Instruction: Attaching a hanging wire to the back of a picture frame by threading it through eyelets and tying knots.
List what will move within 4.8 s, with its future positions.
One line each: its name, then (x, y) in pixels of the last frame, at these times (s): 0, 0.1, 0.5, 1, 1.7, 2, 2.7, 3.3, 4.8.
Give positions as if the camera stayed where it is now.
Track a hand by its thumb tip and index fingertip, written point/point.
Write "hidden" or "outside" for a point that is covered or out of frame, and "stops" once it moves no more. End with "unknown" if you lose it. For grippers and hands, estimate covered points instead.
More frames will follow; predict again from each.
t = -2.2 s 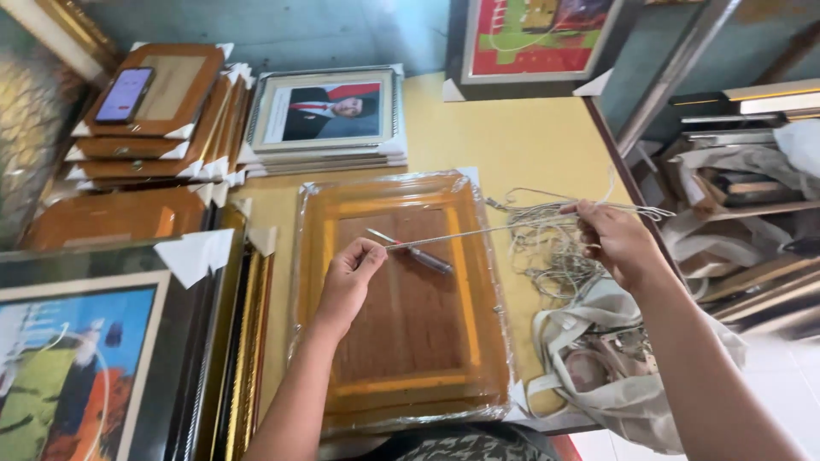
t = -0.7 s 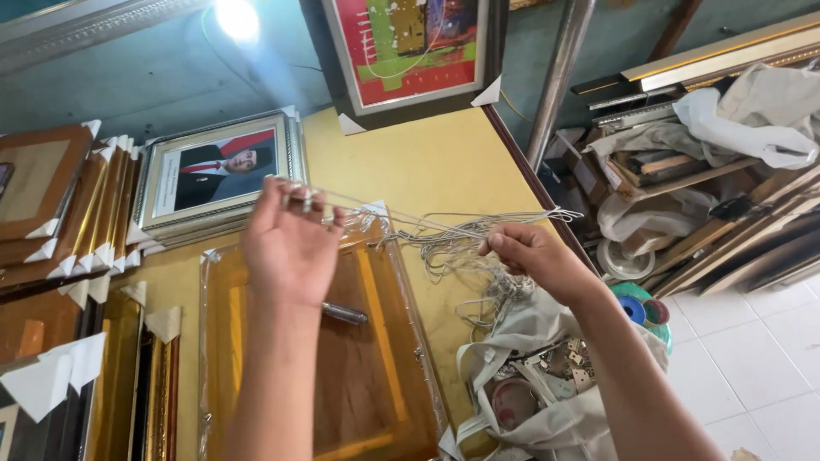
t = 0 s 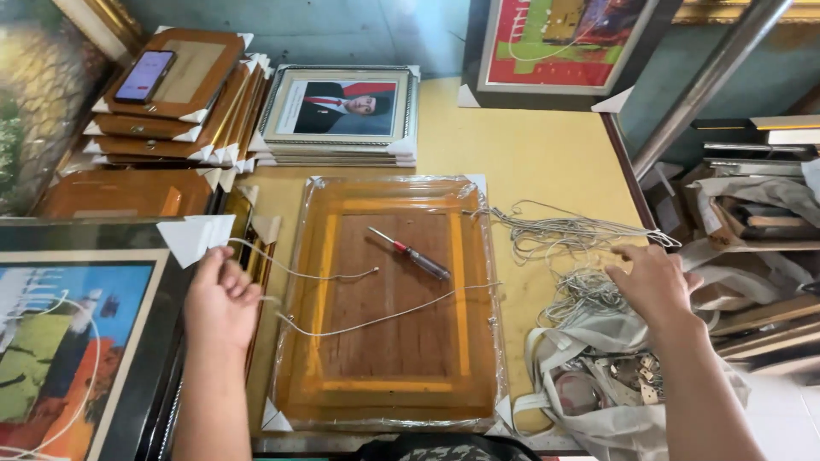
single white hanging cord: (301, 320) (341, 327) (393, 293) (387, 242) (399, 320) (399, 315) (403, 317) (406, 314) (390, 324)
left hand: (220, 251)/(227, 257) (267, 241)/(274, 249) (344, 246)/(346, 292) (299, 274)/(312, 296) (274, 328)/(278, 317) (269, 326)/(275, 319) (276, 324)/(281, 319) (279, 322)/(269, 316) (294, 350)/(281, 327)
right hand: (609, 266)/(614, 250) (551, 253)/(554, 238) (377, 268)/(387, 288) (523, 175)/(518, 200) (509, 314)/(513, 303) (523, 306)/(529, 300) (529, 313)/(523, 293) (538, 309)/(534, 303) (292, 343)/(291, 332)

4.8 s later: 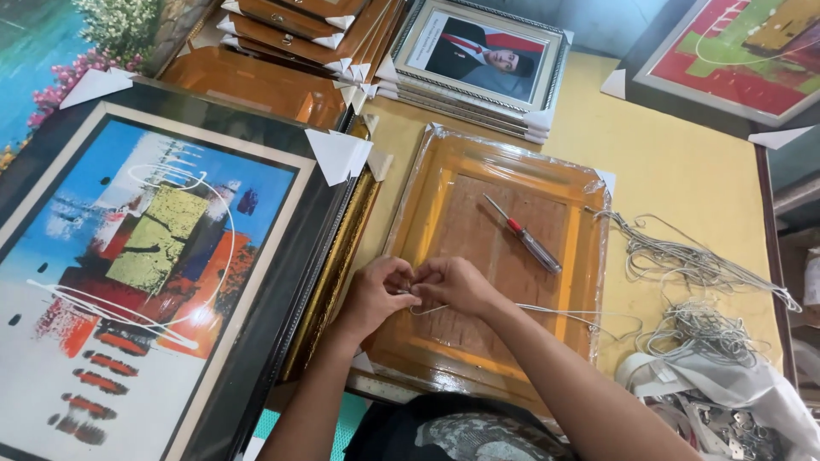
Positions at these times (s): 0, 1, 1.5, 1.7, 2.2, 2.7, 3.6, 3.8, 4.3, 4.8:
left hand: (417, 302)/(410, 276) (416, 292)/(414, 278) (411, 288)/(413, 277) (412, 288)/(416, 282) (410, 285)/(412, 279) (411, 282)/(412, 285) (413, 286)/(412, 289) (412, 282)/(410, 295) (417, 290)/(420, 285) (411, 285)/(409, 298)

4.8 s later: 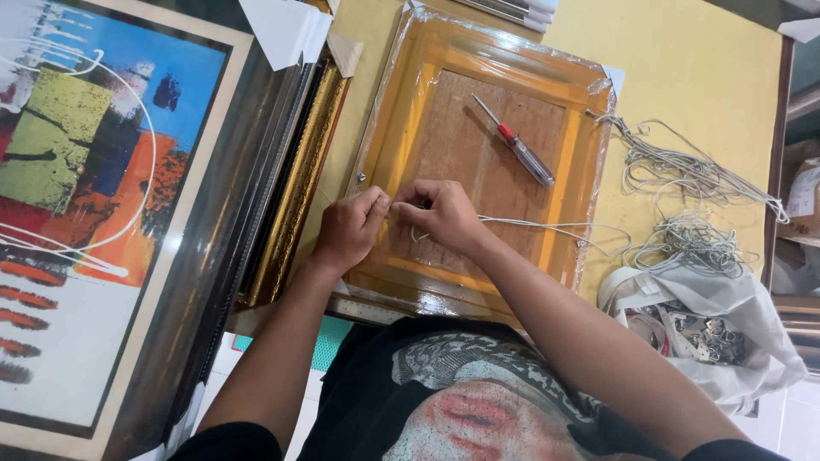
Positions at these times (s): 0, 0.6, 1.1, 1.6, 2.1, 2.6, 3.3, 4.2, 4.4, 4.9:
left hand: (384, 199)/(383, 215) (338, 178)/(340, 182) (358, 182)/(356, 179) (356, 178)/(355, 177) (355, 179)/(352, 176) (360, 179)/(355, 176) (353, 184)/(355, 178) (356, 167)/(364, 170) (350, 168)/(357, 169) (359, 170)/(364, 169)
right hand: (390, 213)/(392, 209) (391, 208)/(390, 201) (374, 186)/(379, 178) (371, 181)/(379, 174) (370, 181)/(379, 174) (368, 181)/(376, 173) stops

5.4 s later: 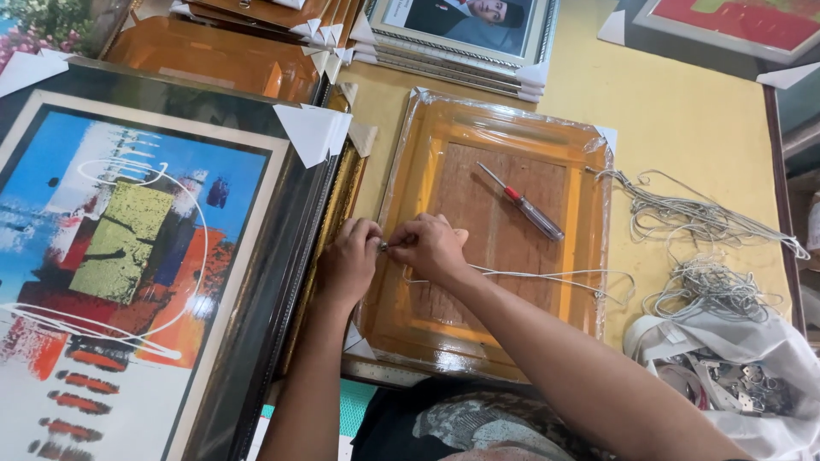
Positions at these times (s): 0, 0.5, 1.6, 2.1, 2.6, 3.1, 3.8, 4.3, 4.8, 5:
left hand: (375, 240)/(378, 237) (373, 237)/(379, 240) (378, 243)/(378, 244) (381, 246)/(380, 243) (390, 242)/(388, 236) (388, 253)/(395, 235) (387, 252)/(383, 254) (385, 247)/(384, 244) (378, 253)/(378, 246) (373, 246)/(378, 242)
right hand: (390, 253)/(392, 243) (394, 255)/(395, 246) (395, 236)/(400, 232) (395, 246)/(396, 237) (401, 234)/(407, 232) (400, 251)/(403, 235) (396, 256)/(394, 248) (399, 256)/(404, 251) (389, 251)/(396, 248) (387, 252)/(394, 248)

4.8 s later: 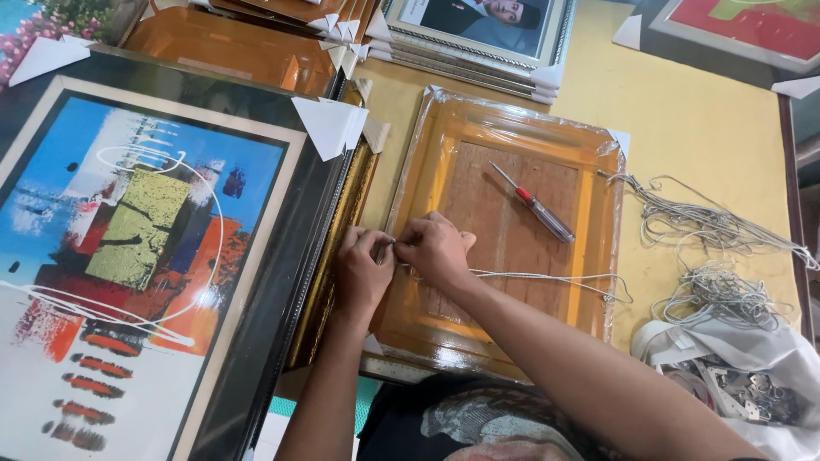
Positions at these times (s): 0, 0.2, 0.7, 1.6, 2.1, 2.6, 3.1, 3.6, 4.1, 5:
single white hanging cord: (510, 274) (509, 274) (509, 274) (508, 274) (508, 274) (510, 275) (511, 275) (485, 263) (519, 274) (450, 265)
left hand: (387, 249)/(388, 242) (382, 243)/(388, 238) (388, 239)/(397, 236) (383, 237)/(389, 234) (389, 238)/(388, 239) (386, 244)/(390, 238) (368, 252)/(377, 244) (382, 262)/(386, 257) (437, 270)/(439, 275) (413, 300)/(414, 302)
right hand: (398, 248)/(405, 245) (396, 249)/(404, 245) (394, 247)/(398, 240) (397, 246)/(401, 240) (396, 252)/(400, 238) (397, 253)/(400, 238) (404, 250)/(403, 239) (507, 257)/(505, 242) (573, 298)/(575, 294) (430, 301)/(426, 312)

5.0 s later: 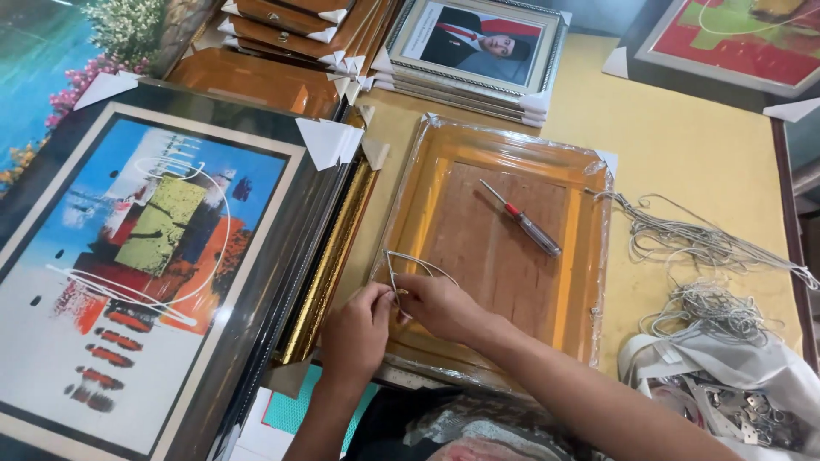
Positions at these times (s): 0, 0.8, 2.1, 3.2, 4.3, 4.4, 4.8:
single white hanging cord: (423, 265) (471, 248) (555, 300) (550, 329) (540, 336) (539, 335) (533, 329)
left hand: (387, 295)/(390, 298) (436, 281)/(403, 244) (465, 291)/(467, 285) (647, 376)/(649, 371) (632, 303)/(635, 301) stops
right hand: (403, 297)/(400, 307) (561, 234)/(531, 238) (743, 311)/(734, 300) (644, 373)/(639, 353) (626, 317)/(635, 328) stops

